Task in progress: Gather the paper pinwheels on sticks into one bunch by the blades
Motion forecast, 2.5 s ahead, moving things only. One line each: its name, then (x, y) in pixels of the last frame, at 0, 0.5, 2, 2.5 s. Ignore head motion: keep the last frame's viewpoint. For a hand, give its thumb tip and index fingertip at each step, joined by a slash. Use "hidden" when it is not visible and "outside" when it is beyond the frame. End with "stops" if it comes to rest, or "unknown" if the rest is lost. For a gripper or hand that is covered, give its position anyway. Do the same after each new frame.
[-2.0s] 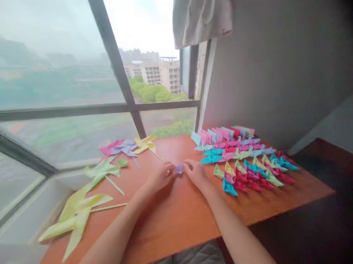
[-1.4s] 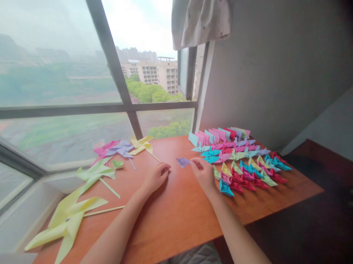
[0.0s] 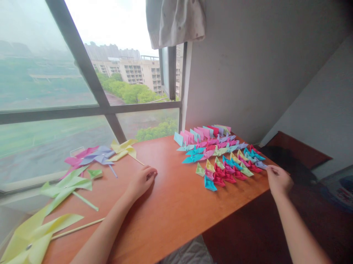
green paper boat: (95, 175) (95, 175) (124, 159) (153, 173)
left hand: (155, 175)/(158, 175) (155, 175)/(158, 176) (120, 168)/(123, 169) (144, 176)/(147, 179)
right hand: (269, 169)/(268, 168) (267, 165)/(267, 162) (160, 169)/(158, 171) (160, 168)/(158, 167)

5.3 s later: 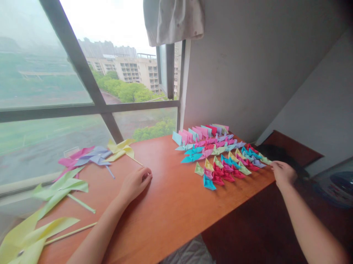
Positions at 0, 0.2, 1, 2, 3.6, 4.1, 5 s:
left hand: (151, 176)/(150, 178) (150, 176)/(150, 178) (151, 176)/(150, 178) (151, 175)/(150, 178) (150, 176)/(151, 178) (149, 178)/(151, 178) (141, 173)/(140, 167)

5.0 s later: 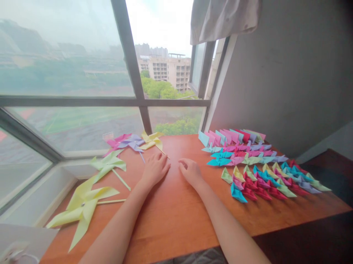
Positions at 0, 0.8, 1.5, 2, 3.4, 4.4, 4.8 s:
small yellow pinwheel: (152, 141) (168, 143) (182, 139) (185, 139) (189, 139) stops
left hand: (168, 164)/(168, 158) (178, 171)/(181, 166) (176, 171)/(179, 167) (177, 172)/(179, 167) (190, 155)/(191, 151) (146, 177)/(143, 172) (122, 188)/(120, 193)
right hand: (181, 165)/(177, 162) (181, 166)/(182, 167) (193, 161)/(193, 162) (195, 160)/(195, 162) (193, 160)/(193, 162) (181, 166)/(180, 166) (178, 170)/(177, 170)

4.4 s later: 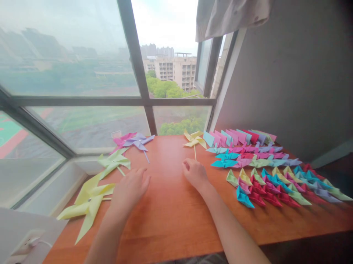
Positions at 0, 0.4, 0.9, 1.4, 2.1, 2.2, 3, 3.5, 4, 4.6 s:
purple pinwheel: (140, 142) (140, 142) (140, 142) (144, 144) (188, 148) (189, 149) (191, 152) (195, 152) (197, 153) (198, 154)
left hand: (149, 175)/(146, 170) (125, 185)/(123, 190) (143, 162)/(142, 169) (147, 159)/(145, 163) (187, 175)/(185, 181) (188, 176)/(186, 181) (190, 178)/(188, 183) (196, 177)/(193, 181) (202, 178)/(198, 184) (202, 192)/(206, 192)
right hand: (184, 165)/(184, 166) (181, 169)/(180, 170) (181, 170)/(180, 170) (182, 168)/(181, 168) (208, 182)/(205, 184) (209, 186)/(206, 189) (209, 187)/(205, 190) (208, 187)/(205, 190) (209, 187)/(205, 190) (211, 186)/(208, 187)

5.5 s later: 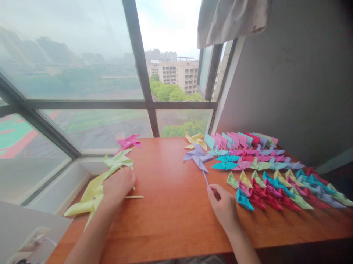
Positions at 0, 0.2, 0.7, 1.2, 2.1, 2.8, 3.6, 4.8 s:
green pinwheel: (119, 161) (118, 162) (120, 161) (125, 155) (196, 172) (200, 174) stops
large yellow pinwheel: (93, 198) (93, 198) (93, 198) (93, 198) (93, 198) (93, 198) (141, 180) (147, 172)
left hand: (132, 172)/(130, 178) (128, 172)/(126, 176) (125, 176)/(126, 182) (130, 172)/(128, 179) (199, 194)/(197, 197) (170, 201)/(170, 199) (152, 211)/(152, 217) (136, 197)/(136, 202)
right hand: (209, 188)/(207, 191) (210, 188)/(207, 191) (209, 188)/(207, 191) (209, 188)/(207, 192) (224, 198)/(222, 200) stops

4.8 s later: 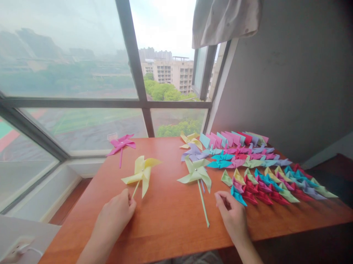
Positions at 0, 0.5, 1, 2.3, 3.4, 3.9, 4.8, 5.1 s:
large yellow pinwheel: (142, 173) (147, 164) (170, 150) (188, 141) stops
pink pinwheel: (122, 144) (122, 144) (122, 144) (122, 144) (122, 144) (122, 144) (145, 145) (154, 145)
left hand: (130, 200)/(130, 205) (151, 194)/(147, 198) (180, 177)/(175, 181) (177, 178)/(178, 179) (169, 172)/(170, 174) (168, 171)/(169, 172) unknown
right hand: (217, 196)/(215, 199) (215, 196)/(213, 198) (180, 190)/(178, 194) (198, 160)/(197, 163) (193, 155)/(195, 157) (192, 158)/(195, 161) (196, 177)/(197, 185) (191, 180)/(190, 187)

